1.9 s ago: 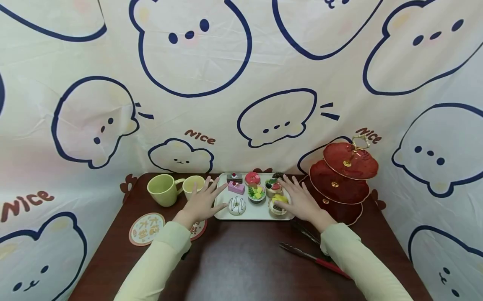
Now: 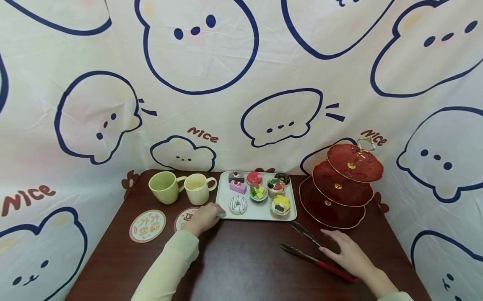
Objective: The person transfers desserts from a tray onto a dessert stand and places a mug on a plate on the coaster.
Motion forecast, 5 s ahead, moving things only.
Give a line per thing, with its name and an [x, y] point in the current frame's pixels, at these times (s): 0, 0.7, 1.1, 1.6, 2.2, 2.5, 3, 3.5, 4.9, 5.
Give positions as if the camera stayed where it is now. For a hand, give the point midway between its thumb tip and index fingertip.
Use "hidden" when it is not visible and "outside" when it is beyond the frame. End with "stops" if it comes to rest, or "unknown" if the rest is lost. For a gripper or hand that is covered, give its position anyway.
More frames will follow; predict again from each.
red-handled metal tongs: [319, 252] [319, 251] [320, 251] [320, 250] [319, 238] [318, 231] [311, 226] [309, 225] stops
right hand: [315, 238] [317, 256] [318, 259] [317, 257] [319, 244] [318, 236] [312, 232] [309, 231] [305, 228] [305, 227]

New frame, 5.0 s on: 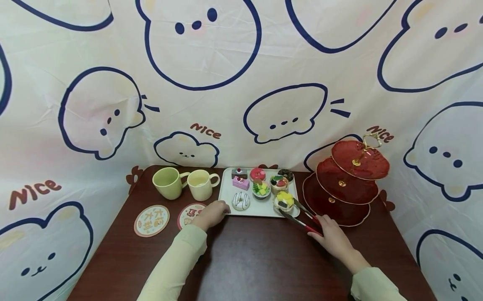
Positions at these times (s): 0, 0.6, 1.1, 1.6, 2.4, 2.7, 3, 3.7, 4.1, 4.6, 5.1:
red-handled metal tongs: [309, 221] [311, 221] [318, 218] [331, 214] [337, 212] [337, 212] [337, 212] [339, 214] [339, 215] [343, 219] [350, 225]
yellow fruit tart with chocolate piece: [285, 201] [286, 200] [296, 196] [309, 191] [315, 190] [317, 191] stops
right hand: [308, 225] [310, 225] [319, 223] [331, 220] [338, 218] [339, 218] [339, 218] [340, 220] [342, 222] [346, 226] [352, 231]

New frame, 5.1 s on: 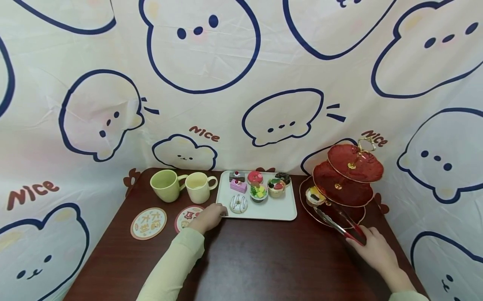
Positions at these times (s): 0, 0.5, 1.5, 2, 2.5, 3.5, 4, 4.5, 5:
red-handled metal tongs: [346, 227] [344, 226] [312, 221] [295, 218] [288, 216] [279, 211] stops
right hand: [348, 233] [347, 234] [312, 225] [296, 221] [288, 221] [278, 215] stops

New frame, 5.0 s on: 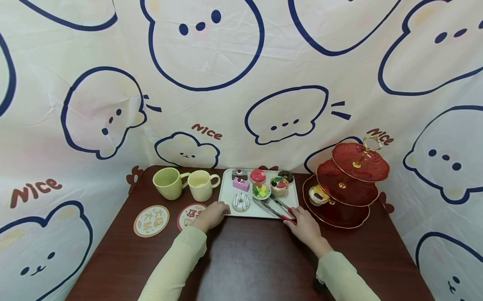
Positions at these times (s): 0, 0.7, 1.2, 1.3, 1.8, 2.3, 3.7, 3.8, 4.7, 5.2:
red-handled metal tongs: [283, 211] [282, 210] [283, 212] [283, 212] [287, 212] [299, 215] [340, 229] [343, 230] [361, 234] [368, 231]
green and yellow fruit tart: [261, 192] [262, 194] [263, 195] [263, 194] [267, 192] [277, 194] [319, 204] [322, 205] [341, 207] [352, 207]
right hand: [283, 216] [281, 214] [282, 215] [282, 215] [287, 215] [300, 218] [341, 235] [344, 235] [362, 241] [371, 238]

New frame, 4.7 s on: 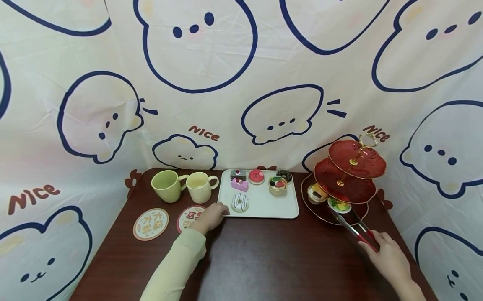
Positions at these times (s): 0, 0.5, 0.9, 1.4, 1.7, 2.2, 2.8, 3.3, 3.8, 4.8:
red-handled metal tongs: [360, 231] [367, 228] [365, 222] [360, 218] [360, 217] [360, 217] [361, 218] [362, 219] [365, 221] [369, 222]
green and yellow fruit tart: [340, 205] [350, 204] [350, 204] hidden hidden hidden [347, 203] stops
right hand: [361, 238] [370, 235] [368, 227] [362, 221] [362, 221] [362, 222] [364, 225] [364, 226] [367, 228] [371, 227]

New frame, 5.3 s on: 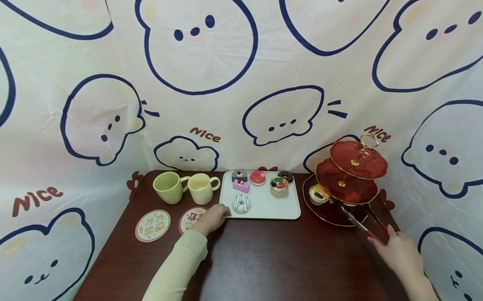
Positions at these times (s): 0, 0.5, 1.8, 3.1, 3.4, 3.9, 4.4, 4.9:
red-handled metal tongs: [371, 227] [366, 234] [320, 216] [298, 203] [297, 202] [297, 202] [299, 203] [303, 208]
right hand: [375, 234] [369, 241] [324, 222] [300, 208] [298, 207] [298, 207] [300, 208] [306, 214]

